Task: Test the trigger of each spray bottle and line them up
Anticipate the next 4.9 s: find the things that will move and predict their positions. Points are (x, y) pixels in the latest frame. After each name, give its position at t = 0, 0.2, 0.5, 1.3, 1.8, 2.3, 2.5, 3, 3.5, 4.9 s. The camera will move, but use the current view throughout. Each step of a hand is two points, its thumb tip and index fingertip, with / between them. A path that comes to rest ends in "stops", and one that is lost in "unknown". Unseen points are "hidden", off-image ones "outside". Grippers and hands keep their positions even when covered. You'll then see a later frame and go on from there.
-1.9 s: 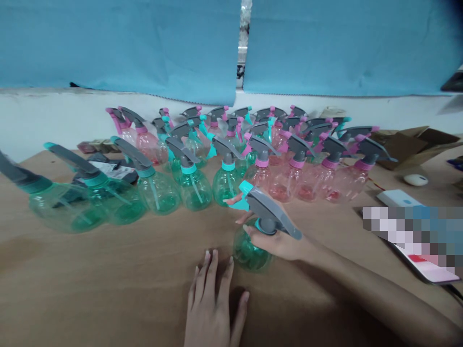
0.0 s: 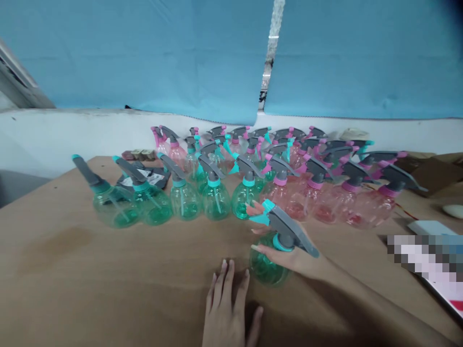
green spray bottle with grey trigger head: (274, 252) (275, 251) (275, 252) (279, 252) (269, 263) (166, 303) (112, 310) (40, 238) (79, 211) (74, 203)
green spray bottle with grey trigger head: (111, 200) (111, 200) (111, 200) (111, 200) (111, 200) (111, 200) (111, 200) (111, 200) (112, 209) (236, 285)
left hand: (250, 305)/(248, 274) (250, 305)/(248, 274) (251, 304)/(248, 274) (248, 296)/(246, 264) (255, 290)/(243, 251) (189, 325)/(176, 281) (118, 331)/(101, 292) (56, 245)/(30, 231) (85, 219)/(64, 205) (235, 323)/(225, 271)
right hand: (256, 248)/(253, 212) (256, 247)/(253, 210) (259, 244)/(256, 210) (268, 244)/(262, 230) (254, 259)/(243, 229) outside/(126, 258) outside/(86, 252) (81, 231)/(107, 198) (75, 221)/(117, 193) (227, 310)/(225, 247)

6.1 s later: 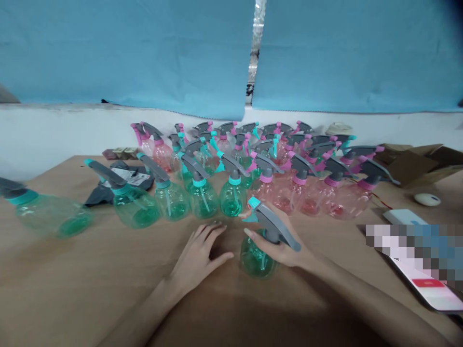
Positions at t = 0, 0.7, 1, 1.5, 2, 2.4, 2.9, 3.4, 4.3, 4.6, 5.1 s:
right hand: (249, 233)/(245, 219) (246, 236)/(245, 210) (248, 233)/(244, 209) (248, 233)/(243, 205) (247, 233)/(243, 207) (249, 232)/(246, 208) (253, 233)/(250, 220) (251, 231)/(249, 202) (250, 232)/(249, 205) (250, 232)/(247, 205) (251, 232)/(245, 205)

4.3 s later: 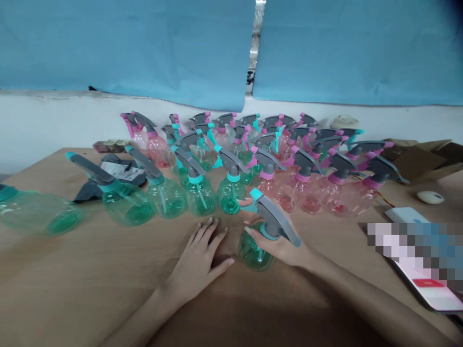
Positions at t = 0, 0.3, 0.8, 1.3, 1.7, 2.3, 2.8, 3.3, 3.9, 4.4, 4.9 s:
right hand: (249, 233)/(248, 205) (249, 233)/(246, 205) (250, 232)/(244, 205) (257, 235)/(251, 223) (253, 231)/(246, 205) (250, 230)/(245, 203) (251, 230)/(246, 203) (251, 229)/(244, 204) (258, 235)/(252, 224) (253, 229)/(246, 204) (252, 230)/(245, 204)

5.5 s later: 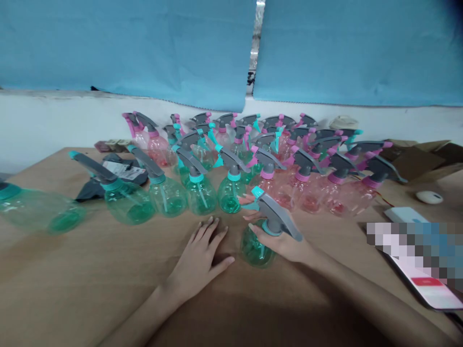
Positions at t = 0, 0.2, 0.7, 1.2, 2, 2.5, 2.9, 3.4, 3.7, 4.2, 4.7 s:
green spray bottle with grey trigger head: (263, 237) (263, 237) (263, 237) (265, 238) (252, 242) (182, 287) (104, 322) (59, 260) (74, 227) (75, 208) (80, 201)
green spray bottle with grey trigger head: (124, 196) (124, 196) (124, 196) (124, 196) (124, 196) (124, 196) (124, 196) (124, 196) (124, 196) (122, 202) (118, 211)
right hand: (253, 228)/(246, 202) (252, 227)/(245, 203) (254, 228)/(247, 209) (258, 230)/(252, 217) (241, 231)/(235, 221) (166, 280)/(156, 242) (46, 334)/(28, 290) (91, 258)/(109, 223) (96, 230)/(122, 192) (100, 212)/(131, 185) (95, 226)/(125, 197)

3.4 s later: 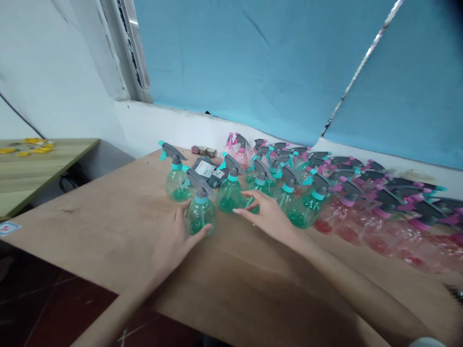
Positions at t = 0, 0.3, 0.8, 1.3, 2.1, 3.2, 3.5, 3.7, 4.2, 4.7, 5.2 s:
green spray bottle with grey trigger head: (200, 209) (203, 193) (202, 181) (205, 177) stops
green spray bottle with grey trigger head: (231, 188) (231, 188) (228, 186) (228, 191) (322, 272) (365, 252) (365, 252) (365, 252) (364, 252) (369, 253) (371, 253)
left hand: (206, 224)/(193, 202) (209, 204)/(196, 186) (209, 192)/(199, 174) (212, 197)/(198, 174) (317, 302)/(315, 254) (328, 279)/(330, 240) (328, 279)/(330, 241) (329, 279)/(331, 241) (328, 281)/(323, 244) (330, 279)/(326, 244) (332, 278)/(330, 245)
right hand: (238, 211)/(241, 195) (228, 197)/(237, 178) (223, 187)/(236, 175) (223, 195)/(233, 182) (345, 302)/(328, 248) (355, 237)/(356, 217) (354, 234)/(357, 224) (354, 235)/(359, 227) (355, 236)/(353, 217) (356, 234)/(359, 218) (360, 234)/(359, 218)

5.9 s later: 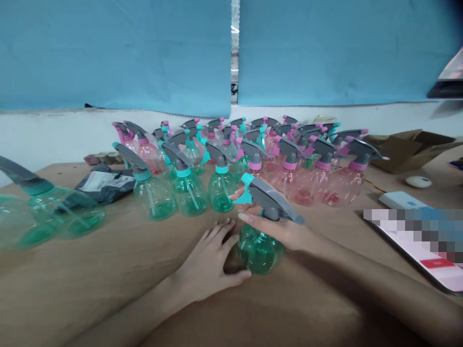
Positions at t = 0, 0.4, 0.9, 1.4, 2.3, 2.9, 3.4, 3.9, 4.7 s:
right hand: (244, 218)/(241, 196) (244, 212)/(250, 210) (245, 216)/(238, 196) (246, 222)/(236, 212) (250, 223)/(237, 193) (254, 223)/(240, 199) (255, 223)/(239, 195) stops

